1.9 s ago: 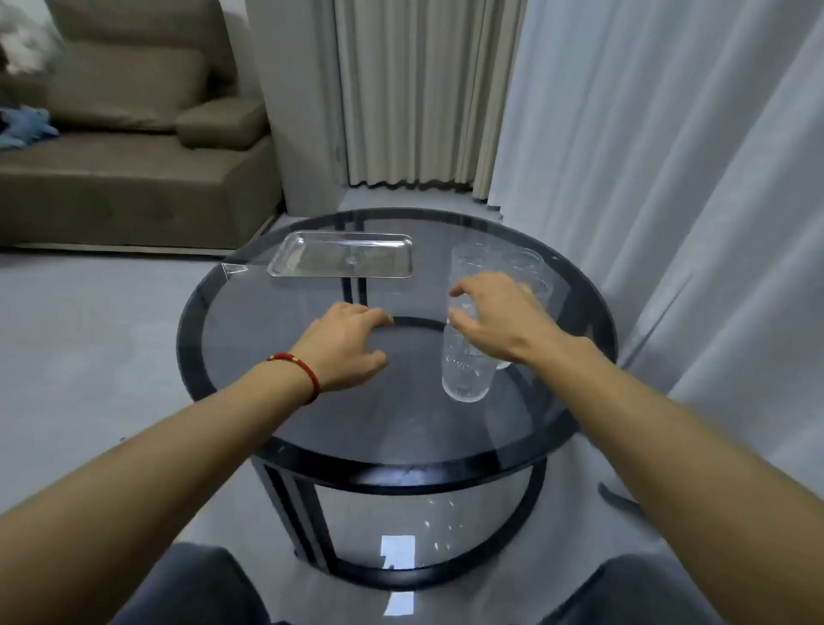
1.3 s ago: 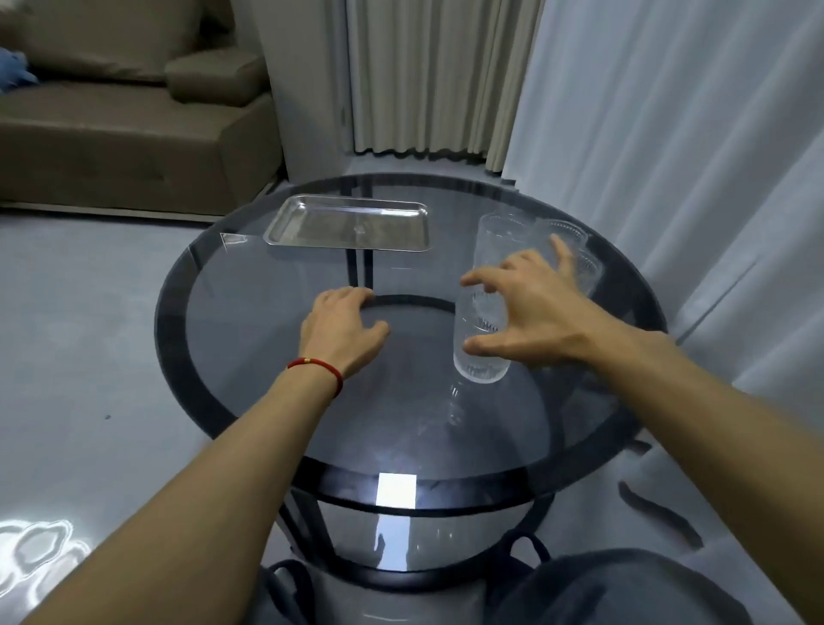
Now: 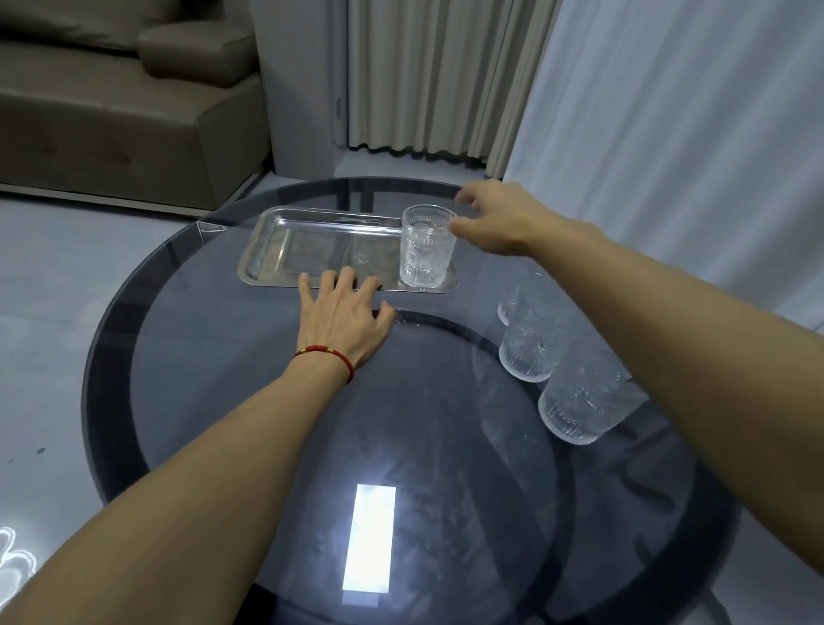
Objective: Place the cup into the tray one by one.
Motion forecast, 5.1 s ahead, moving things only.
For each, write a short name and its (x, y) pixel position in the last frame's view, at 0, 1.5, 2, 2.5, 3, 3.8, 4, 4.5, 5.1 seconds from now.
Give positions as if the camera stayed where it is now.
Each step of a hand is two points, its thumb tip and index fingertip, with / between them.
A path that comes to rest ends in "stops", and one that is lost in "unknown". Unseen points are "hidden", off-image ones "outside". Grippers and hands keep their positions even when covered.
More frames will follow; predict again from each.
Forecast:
clear ribbed glass cup: (537, 335) (381, 228) (390, 236) stops
clear ribbed glass cup: (590, 397) (590, 397) (590, 397) (587, 393) (444, 299) (321, 239) stops
clear ribbed glass cup: (627, 337) (627, 337) (627, 337) (627, 337) (627, 337) (627, 337) (627, 337) (613, 349) (299, 239)
left hand: (384, 299)/(375, 287) (371, 329)/(359, 312) (373, 331)/(359, 314) (376, 345)/(360, 316) (359, 353)/(329, 333) (347, 358)/(328, 336) (348, 357)/(329, 342) (350, 358)/(331, 341) (345, 362)/(327, 347)
right hand: (453, 220)/(468, 206) (361, 221)/(386, 183) (432, 205)/(442, 193) (566, 363)/(627, 338) (426, 289)/(470, 232) (305, 225)/(327, 196) (391, 241)/(393, 213) (588, 334)/(641, 302) (269, 256)/(297, 189)

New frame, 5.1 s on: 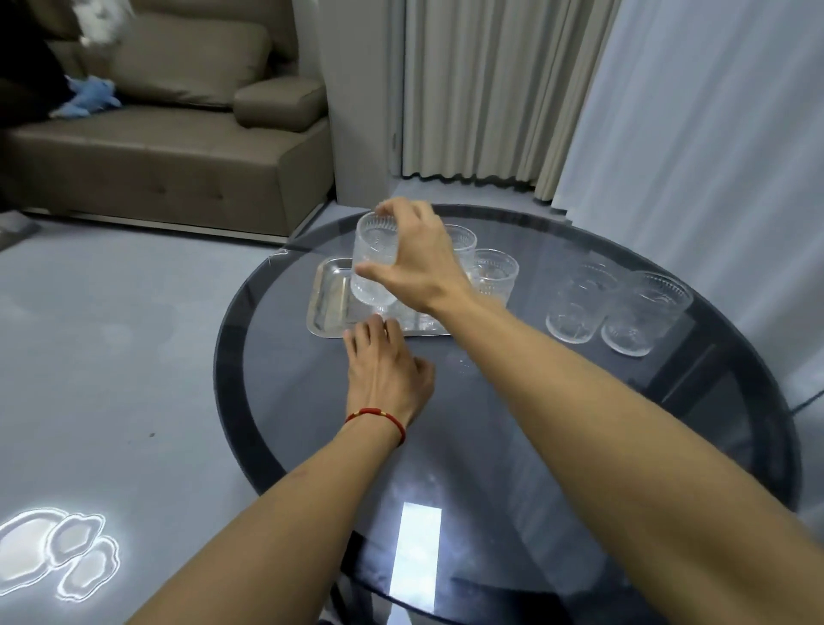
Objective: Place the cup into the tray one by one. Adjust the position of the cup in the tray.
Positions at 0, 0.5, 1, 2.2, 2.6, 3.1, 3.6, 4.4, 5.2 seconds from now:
clear ribbed glass cup: (379, 259) (345, 271) (349, 265) stops
clear ribbed glass cup: (581, 303) (581, 303) (582, 302) (421, 288) stops
clear ribbed glass cup: (644, 314) (644, 314) (644, 314) (644, 314) (644, 314) (639, 312) (437, 256) (347, 293) (346, 293)
left hand: (410, 361)/(395, 349) (410, 354)/(401, 335) (412, 361)/(397, 350) (410, 356)/(401, 345) (409, 357)/(399, 345) (409, 358)/(397, 347) (385, 353)/(369, 331) (357, 353)/(343, 339) (368, 355)/(355, 346)
right hand: (356, 272)/(378, 220) (323, 271)/(347, 226) (559, 302)/(589, 263) (397, 287)/(420, 247) (433, 267)/(447, 249) (613, 300)/(688, 286) (410, 260)/(454, 203) (317, 288)/(367, 262) (499, 344)/(502, 331)

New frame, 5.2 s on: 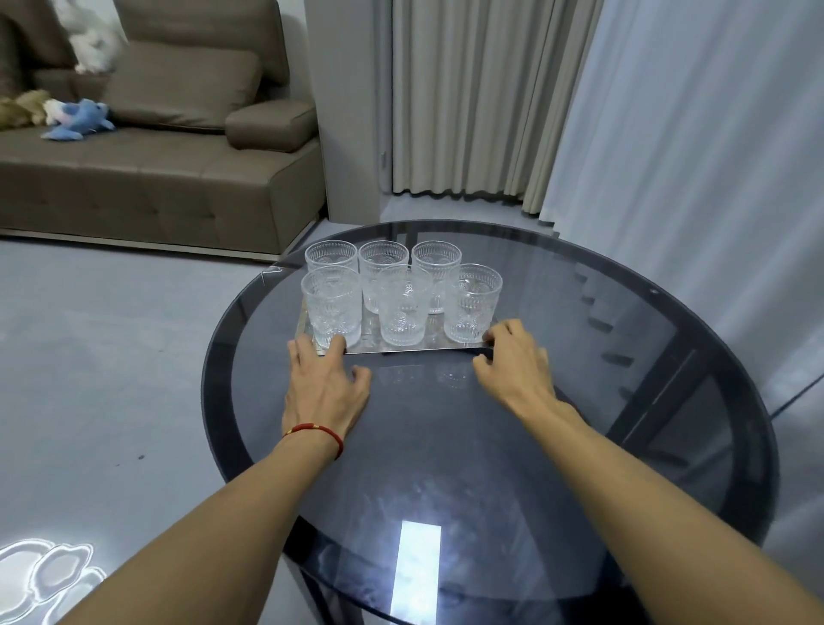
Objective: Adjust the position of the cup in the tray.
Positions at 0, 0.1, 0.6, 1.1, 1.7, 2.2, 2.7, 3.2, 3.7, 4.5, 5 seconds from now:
rectangular metal tray: (398, 318) (399, 319) (421, 373) stops
clear ribbed glass cup: (471, 304) (471, 304) (512, 366) (511, 367) (512, 366) (510, 364) (505, 370) stops
clear ribbed glass cup: (435, 273) (435, 273) (478, 321) (483, 322) (483, 322) (483, 322) (474, 317) (504, 318) stops
clear ribbed glass cup: (384, 272) (384, 272) (417, 309) (417, 308) (417, 308) (417, 308) (417, 308) (417, 308) (417, 308) (437, 309) (444, 310)
clear ribbed glass cup: (331, 268) (331, 268) (361, 305) stops
clear ribbed glass cup: (403, 305) (403, 305) (427, 359) (431, 360) (430, 357) (443, 358) stops
clear ribbed glass cup: (333, 307) (333, 307) (346, 343) stops
left hand: (355, 368)/(343, 359) (356, 366)/(342, 362) (367, 419)/(351, 394) (426, 369)/(410, 336) (454, 356)/(434, 352) (469, 357)/(443, 345) (450, 343)/(420, 322) (438, 342)/(414, 322) (418, 340)/(404, 319) (380, 340)/(380, 322) (368, 342)/(363, 314)
right hand: (485, 354)/(488, 341) (490, 353)/(490, 348) (552, 397)/(540, 390) (490, 371)/(527, 315) (527, 346)/(551, 311) (553, 327)/(541, 316) (499, 295)/(487, 289) (547, 296)/(524, 304) (531, 289)/(531, 299) (493, 282)/(453, 300) (504, 288)/(459, 300)

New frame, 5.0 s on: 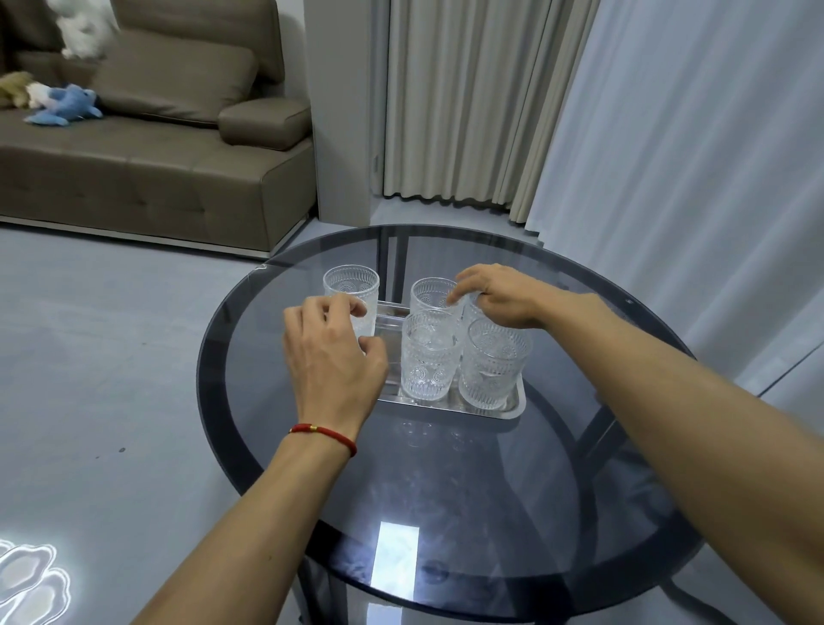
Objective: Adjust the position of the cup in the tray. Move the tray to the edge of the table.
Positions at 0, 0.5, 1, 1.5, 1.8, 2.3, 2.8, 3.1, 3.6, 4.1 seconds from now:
rectangular metal tray: (412, 367) (412, 367) (412, 367) (412, 367) (412, 367) (412, 367) (414, 364) (415, 363) (394, 297) (385, 267)
clear ribbed glass cup: (493, 365) (493, 365) (493, 365) (493, 365) (493, 365) (493, 365) (493, 365) (493, 360) (454, 292) (438, 262)
clear ribbed glass cup: (488, 320) (488, 320) (488, 320) (488, 320) (488, 320) (488, 320) (488, 320) (493, 319) (451, 262) (438, 240)
clear ribbed glass cup: (434, 311) (434, 313) (434, 313) (434, 313) (434, 313) (434, 313) (434, 313) (436, 311) (409, 260) (399, 236)
clear ribbed glass cup: (352, 298) (352, 298) (349, 295) (370, 296) (383, 297) (382, 303) (382, 303) (382, 303) (364, 256) (360, 232)
clear ribbed glass cup: (430, 357) (430, 357) (430, 357) (430, 357) (430, 357) (430, 357) (430, 357) (430, 354) (406, 288) (397, 258)
clear ribbed glass cup: (335, 340) (343, 338) (372, 344) (373, 346) (373, 343) (372, 346) (368, 346) (368, 345) (356, 284) (352, 254)
left hand: (362, 338)/(358, 312) (374, 334)/(307, 284) (393, 343)/(334, 290) (377, 362)/(332, 300) (382, 374)/(343, 305) (360, 376)/(338, 307) (360, 399)/(337, 390) (354, 397)/(337, 392) (342, 317)/(335, 318) (337, 287)/(337, 289)
right hand: (491, 292)/(448, 302) (416, 287)/(387, 274) (348, 272)/(363, 248) (346, 300)/(355, 264) (361, 290)/(369, 267) (388, 269)/(389, 268) (515, 401)/(521, 401) (484, 418)/(508, 402) (451, 332)/(473, 326) (438, 294)/(466, 276)

